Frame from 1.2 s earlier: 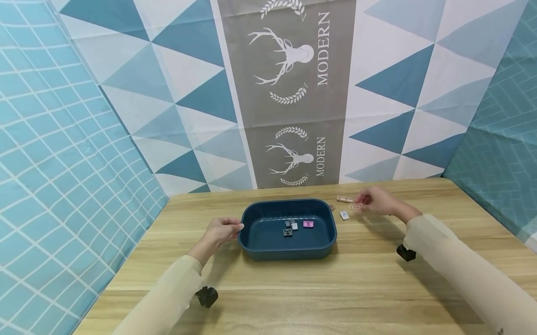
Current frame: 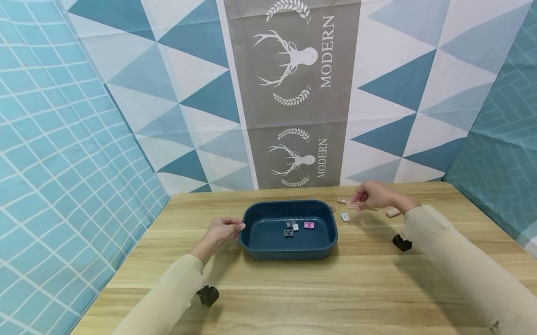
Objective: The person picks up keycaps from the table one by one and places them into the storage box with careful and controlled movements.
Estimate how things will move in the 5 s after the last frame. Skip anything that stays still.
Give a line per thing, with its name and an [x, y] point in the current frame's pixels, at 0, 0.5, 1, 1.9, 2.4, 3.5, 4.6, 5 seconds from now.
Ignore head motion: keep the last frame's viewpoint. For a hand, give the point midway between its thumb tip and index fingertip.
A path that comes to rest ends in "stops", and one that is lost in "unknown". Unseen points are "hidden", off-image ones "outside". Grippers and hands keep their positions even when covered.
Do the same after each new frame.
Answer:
wide pale pink keycap: [352, 205] [350, 203] [347, 201] [330, 203] [319, 206] [302, 201] [313, 220] [313, 220]
right hand: [352, 209] [349, 205] [346, 203] [328, 206] [318, 207] [300, 203] [305, 203] [316, 205]

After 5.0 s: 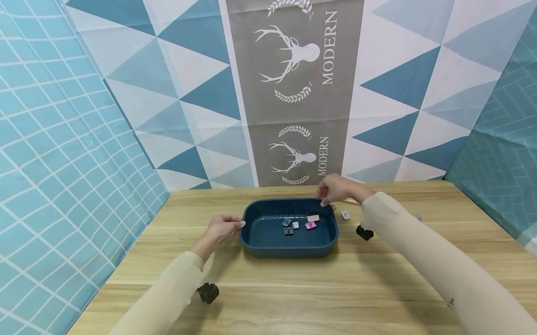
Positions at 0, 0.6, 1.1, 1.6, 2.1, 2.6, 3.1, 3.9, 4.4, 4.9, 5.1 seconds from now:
right hand: [316, 203] [329, 203] [335, 207] [339, 209] [343, 213] [344, 217] [339, 218] [339, 220] [343, 220] [346, 219] [346, 218]

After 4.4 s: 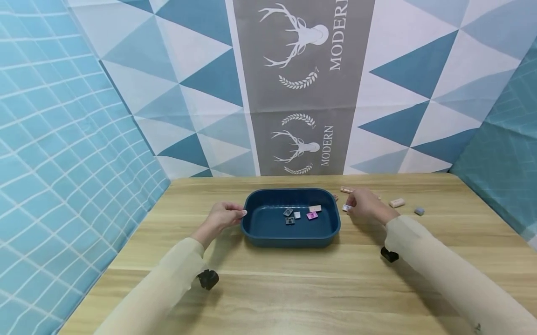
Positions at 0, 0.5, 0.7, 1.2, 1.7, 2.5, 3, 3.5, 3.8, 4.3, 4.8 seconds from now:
lavender-white keycap: [347, 207] [349, 207] [350, 206] [349, 205] [347, 204] [347, 201] [347, 201] [348, 203] [348, 201] [345, 200] [338, 200]
right hand: [345, 211] [348, 210] [349, 209] [347, 209] [346, 208] [346, 206] [346, 205] [347, 206] [347, 205] [344, 203] [337, 204]

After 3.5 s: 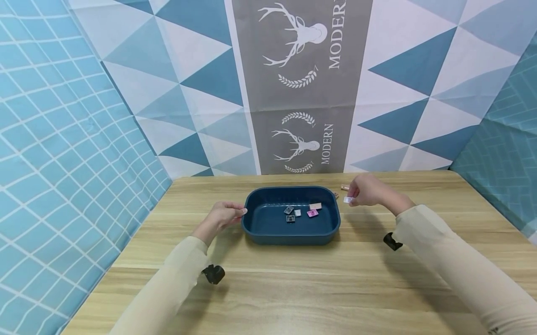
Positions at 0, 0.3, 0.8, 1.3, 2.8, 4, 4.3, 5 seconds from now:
lavender-white keycap: [348, 200] [348, 198] [345, 198] [338, 197] [318, 204] [306, 210] [303, 210] [303, 214]
right hand: [347, 204] [347, 202] [344, 201] [337, 201] [317, 208] [305, 213] stops

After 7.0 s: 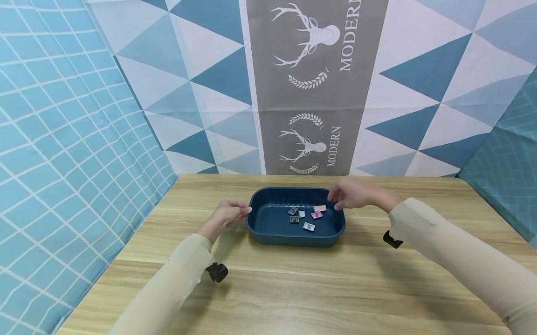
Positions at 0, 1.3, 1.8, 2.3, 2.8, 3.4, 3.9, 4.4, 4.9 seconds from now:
right hand: [329, 206] [335, 194] [337, 195] [339, 199] stops

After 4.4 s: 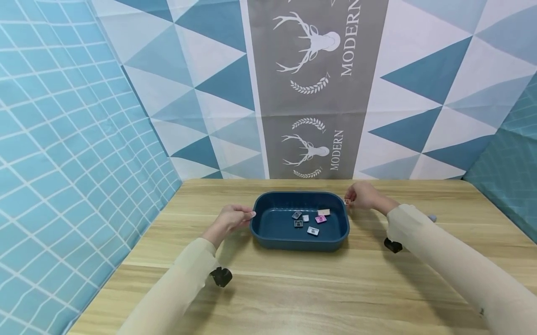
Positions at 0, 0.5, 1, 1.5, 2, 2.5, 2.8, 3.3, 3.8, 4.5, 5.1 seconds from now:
small pale pink keycap: [347, 202] [346, 202] [348, 200] [350, 202] [352, 203] [354, 205] [353, 204] [350, 205] [344, 204] [339, 207] [332, 210]
right hand: [346, 205] [345, 204] [346, 204] [348, 205] [349, 207] [353, 208] [352, 207] [347, 208] [342, 207] [336, 210] [330, 211]

